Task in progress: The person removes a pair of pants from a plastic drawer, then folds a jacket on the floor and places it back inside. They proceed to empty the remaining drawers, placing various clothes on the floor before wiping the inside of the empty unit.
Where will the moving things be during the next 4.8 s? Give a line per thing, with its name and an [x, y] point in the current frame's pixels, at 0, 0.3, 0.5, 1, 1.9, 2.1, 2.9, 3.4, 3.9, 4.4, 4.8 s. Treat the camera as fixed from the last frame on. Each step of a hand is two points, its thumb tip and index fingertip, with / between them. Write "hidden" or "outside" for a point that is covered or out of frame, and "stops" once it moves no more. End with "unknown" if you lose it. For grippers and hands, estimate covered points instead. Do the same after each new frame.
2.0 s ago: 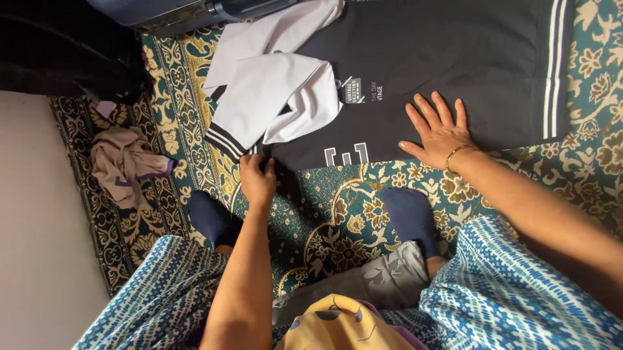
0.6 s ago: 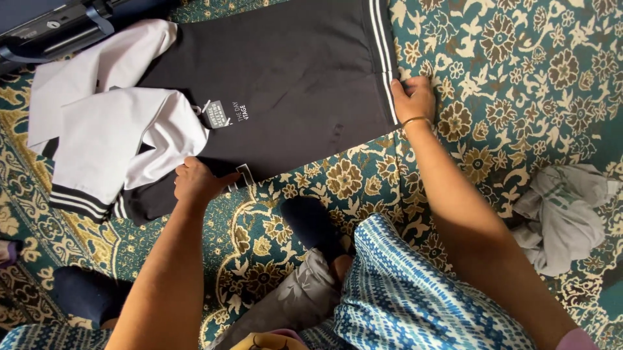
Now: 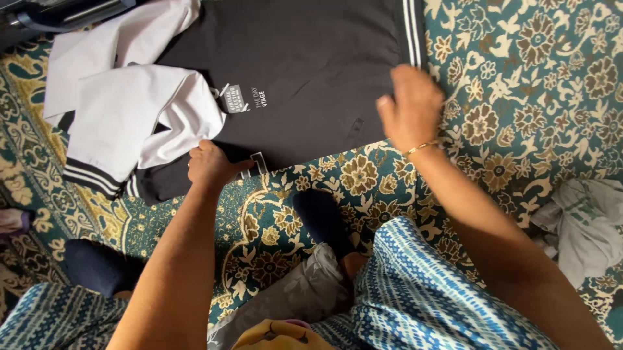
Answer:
black varsity jacket with white sleeves: [248, 95] [252, 94] [259, 96] [264, 91] [275, 88] [269, 88] [250, 94] [253, 98] [249, 99] [250, 96] [251, 92]
left hand: [252, 166]/[206, 150] [251, 170]/[206, 154] [254, 169]/[209, 156] [221, 173]/[197, 174] [166, 194]/[168, 203] [160, 192]/[154, 205] [259, 165]/[210, 162] stops
right hand: [380, 103]/[391, 79] [320, 127]/[324, 87] [331, 108]/[344, 66] [282, 173]/[265, 137] [290, 173]/[272, 133] [287, 175]/[271, 136] [339, 25]/outside [297, 23]/outside [356, 40]/outside [292, 115]/[276, 74] [272, 85]/[262, 47]

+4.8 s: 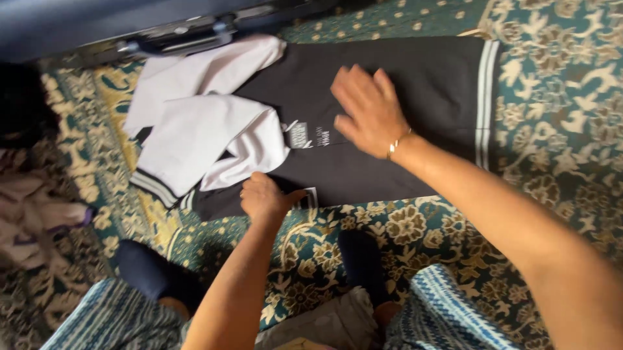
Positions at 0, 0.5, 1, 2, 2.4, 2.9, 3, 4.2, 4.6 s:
black varsity jacket with white sleeves: [313, 126] [312, 130] [290, 138] [339, 135] [346, 127] [340, 126] [342, 124] [349, 125] [349, 126]
left hand: [306, 196]/[261, 187] [297, 190]/[266, 172] [288, 193]/[264, 180] [221, 195]/[237, 199] [223, 205]/[233, 214] [330, 169]/[325, 148] [343, 163]/[333, 135] [222, 212]/[220, 213] [221, 216]/[217, 219]
right hand: [341, 126]/[339, 89] [206, 182]/[188, 167] [150, 175]/[151, 168] [456, 155]/[456, 137] [447, 159]/[459, 143] [393, 152]/[405, 124] [380, 153]/[394, 121] [415, 165]/[431, 129] [416, 165]/[431, 129]

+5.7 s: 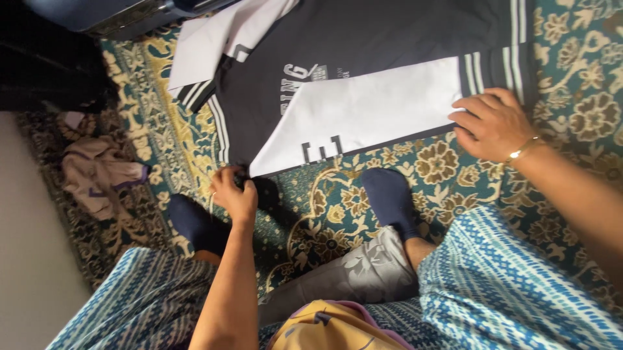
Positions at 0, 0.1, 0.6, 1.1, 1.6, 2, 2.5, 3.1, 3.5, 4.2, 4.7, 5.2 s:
black varsity jacket with white sleeves: [355, 73] [349, 75] [360, 74] [356, 77] [366, 79] [359, 73] [355, 79] [375, 67] [364, 63] [365, 97] [377, 96] [375, 108]
left hand: [247, 183]/[238, 170] [262, 177]/[248, 155] [358, 118]/[349, 87] [354, 121]/[345, 90] [402, 93]/[399, 60] [371, 37]/outside [352, 32]/outside [282, 55]/[257, 35] [245, 32]/[244, 35] [264, 167]/[257, 161] [306, 143]/[289, 134] [371, 112]/[358, 81]
right hand: [460, 125]/[454, 115] [461, 116]/[455, 103] [446, 89]/[466, 49] [472, 90]/[495, 56] [429, 67]/[444, 20] [416, 44]/[420, 3] outside [401, 60]/[394, 22] outside [522, 71]/[519, 68] [509, 62]/[510, 53] [497, 59]/[527, 21]

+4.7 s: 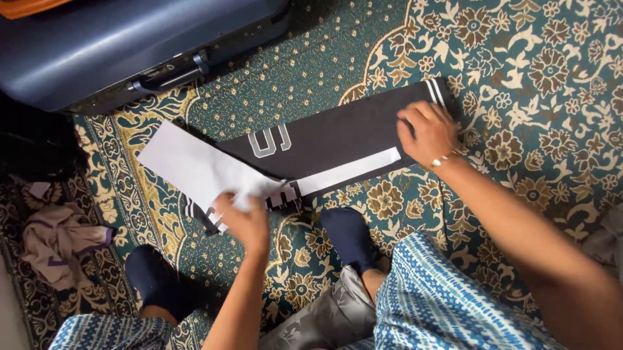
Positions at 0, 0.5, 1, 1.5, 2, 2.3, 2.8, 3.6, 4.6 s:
black varsity jacket with white sleeves: [307, 156] [310, 165] [312, 164] [304, 164] [299, 161] [307, 166] [306, 163] [312, 163] [320, 167]
left hand: [254, 200]/[238, 194] [308, 168]/[295, 144] [272, 160]/[259, 145] [185, 151]/[169, 157] [327, 180]/[322, 151] [247, 184]/[235, 150] [203, 177]/[205, 170] [302, 169]/[298, 144] [182, 175]/[190, 173]
right hand: [401, 122]/[400, 116] [399, 119]/[414, 90] [313, 180]/[305, 147] [313, 186]/[304, 154] [369, 107]/[341, 116] [385, 118]/[373, 123] [401, 131]/[395, 122] [374, 137]/[378, 112] [360, 149]/[365, 120]

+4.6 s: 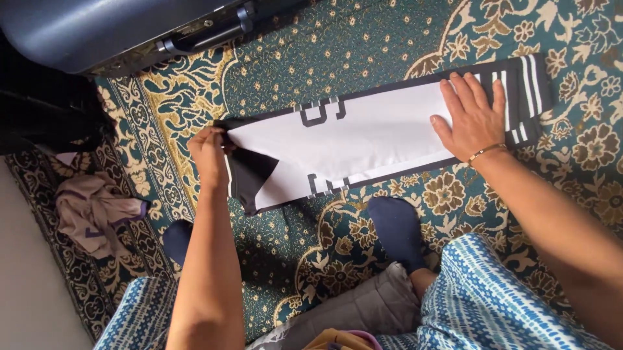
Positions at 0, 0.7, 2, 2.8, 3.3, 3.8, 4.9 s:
black varsity jacket with white sleeves: [375, 134] [379, 130] [361, 142] [345, 145] [317, 151] [302, 147] [259, 158]
left hand: [219, 133]/[228, 132] [242, 133]/[228, 115] [331, 134]/[311, 107] [381, 146]/[379, 111] [379, 132]/[375, 120] [347, 139]/[334, 110] [235, 135]/[267, 126]
right hand: [433, 117]/[445, 82] [333, 184]/[331, 177] [388, 136]/[393, 98] [505, 106]/[514, 107] [378, 180]/[376, 145] [372, 142]/[370, 106] [291, 170]/[288, 135]

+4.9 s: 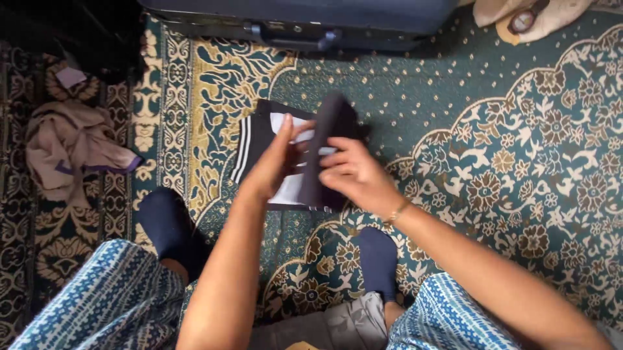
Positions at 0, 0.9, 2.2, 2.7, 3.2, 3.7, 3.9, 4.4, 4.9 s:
black varsity jacket with white sleeves: [302, 156] [304, 141] hidden hidden hidden hidden hidden hidden hidden
left hand: [292, 128]/[311, 132] [253, 149]/[284, 137] unknown
right hand: [333, 175]/[336, 146] [289, 208]/[290, 168] unknown

